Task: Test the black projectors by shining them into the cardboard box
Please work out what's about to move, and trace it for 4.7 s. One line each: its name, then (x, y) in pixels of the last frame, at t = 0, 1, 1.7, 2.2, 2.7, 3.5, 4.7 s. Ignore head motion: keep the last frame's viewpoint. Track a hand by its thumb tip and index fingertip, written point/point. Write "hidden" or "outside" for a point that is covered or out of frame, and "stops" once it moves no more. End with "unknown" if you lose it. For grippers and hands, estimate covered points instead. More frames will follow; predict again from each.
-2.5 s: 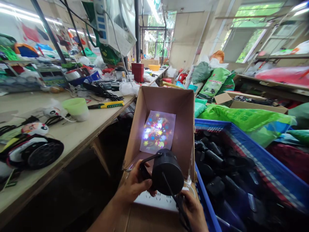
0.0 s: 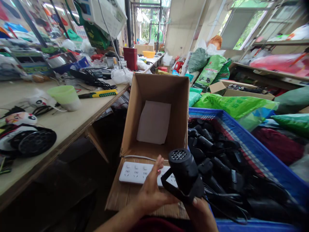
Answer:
black projector with bracket and cord: (184, 171) (169, 153) (187, 159) (243, 211) outside outside outside
small mallet with yellow and black tips: hidden (229, 197) (213, 193) outside outside outside outside
left hand: (178, 203)/(165, 158) (172, 169)/(163, 148) (174, 156)/(189, 161) (239, 203)/(231, 194) outside/(245, 217) (259, 230)/(246, 212) outside
right hand: (190, 194)/(182, 177) outside (211, 193)/(212, 190) outside outside outside outside

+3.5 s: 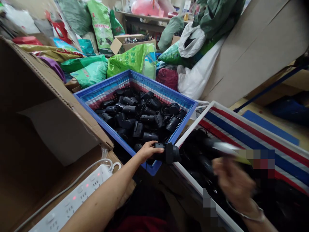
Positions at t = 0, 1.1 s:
black projector with bracket and cord: (166, 153) (172, 166)
small mallet with yellow and black tips: (228, 160) (205, 160)
left hand: (164, 150)/(161, 143) (175, 190)/(160, 161)
right hand: (212, 165)/(207, 156) (199, 161)/(181, 153)

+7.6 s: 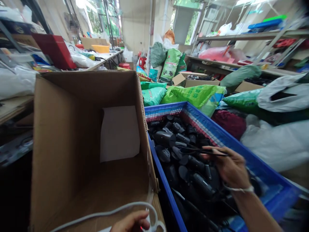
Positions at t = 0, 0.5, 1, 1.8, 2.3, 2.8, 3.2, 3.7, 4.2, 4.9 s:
black projector with bracket and cord: (180, 153) (213, 229) hidden outside outside outside (130, 229) (90, 210) (100, 226) outside
right hand: (214, 150)/(212, 149) (277, 209)/(277, 212) unknown

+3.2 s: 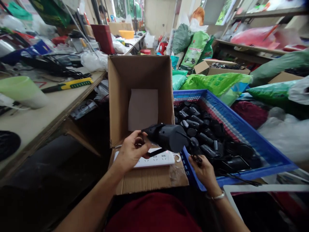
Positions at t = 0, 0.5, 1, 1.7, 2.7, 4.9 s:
black projector with bracket and cord: (169, 138) (147, 130) (150, 140) (153, 142) (152, 138) (183, 153)
left hand: (153, 143)/(149, 138) (134, 140)/(130, 136) (136, 141)/(135, 136) (138, 142)/(138, 136) (141, 147)/(141, 142) (184, 166)/(176, 147)
right hand: (187, 159)/(188, 161) (164, 150)/(165, 151) (163, 156)/(162, 156) (162, 156)/(160, 153) (170, 152)/(169, 142) unknown

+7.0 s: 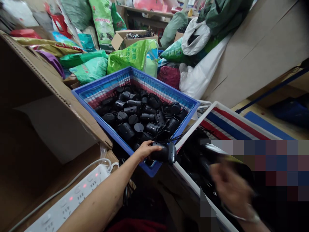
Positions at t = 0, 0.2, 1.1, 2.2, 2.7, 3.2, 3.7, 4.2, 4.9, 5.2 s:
black projector with bracket and cord: (163, 153) (165, 154) (177, 167) hidden hidden hidden hidden hidden hidden hidden
black projector with bracket and cord: hidden hidden hidden hidden hidden hidden (151, 131) (102, 138) (93, 200) (101, 192)
small mallet with yellow and black tips: (221, 159) (207, 159) (211, 162) hidden (190, 137) (155, 146) (152, 148) stops
left hand: (161, 148)/(159, 145) (162, 149)/(159, 145) (173, 184)/(164, 155) (147, 180)/(140, 154) (123, 187)/(122, 169) (112, 190)/(116, 171) (106, 188)/(110, 173) (101, 153)/(123, 153) (73, 227)/(80, 184) (79, 212)/(74, 199)
right hand: (211, 170)/(207, 158) (205, 171)/(203, 157) (200, 184)/(195, 163) unknown

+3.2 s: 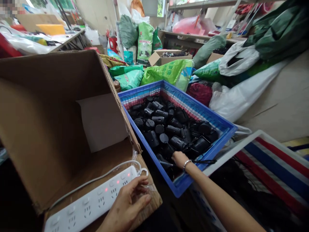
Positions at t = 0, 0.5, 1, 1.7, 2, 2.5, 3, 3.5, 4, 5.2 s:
black projector with bracket and cord: hidden (178, 145) (166, 146) (144, 201) (146, 195) (106, 167) (79, 168) (77, 168) (96, 176) (77, 203)
left hand: (149, 196)/(150, 178) (144, 192)/(146, 178) (143, 156)/(156, 161) (129, 220)/(127, 180) (127, 206)/(123, 192) (61, 215)/(64, 199) (30, 228)/(40, 208) (35, 221)/(44, 201) (46, 210)/(57, 188) (38, 228)/(53, 199)
right hand: (169, 156)/(169, 152) (179, 141)/(180, 140) (192, 127)/(190, 118) outside/(150, 168) (145, 215)/(152, 177) (158, 207)/(158, 199) (122, 180)/(123, 179) (123, 186)/(118, 192) (121, 188)/(118, 189) unknown

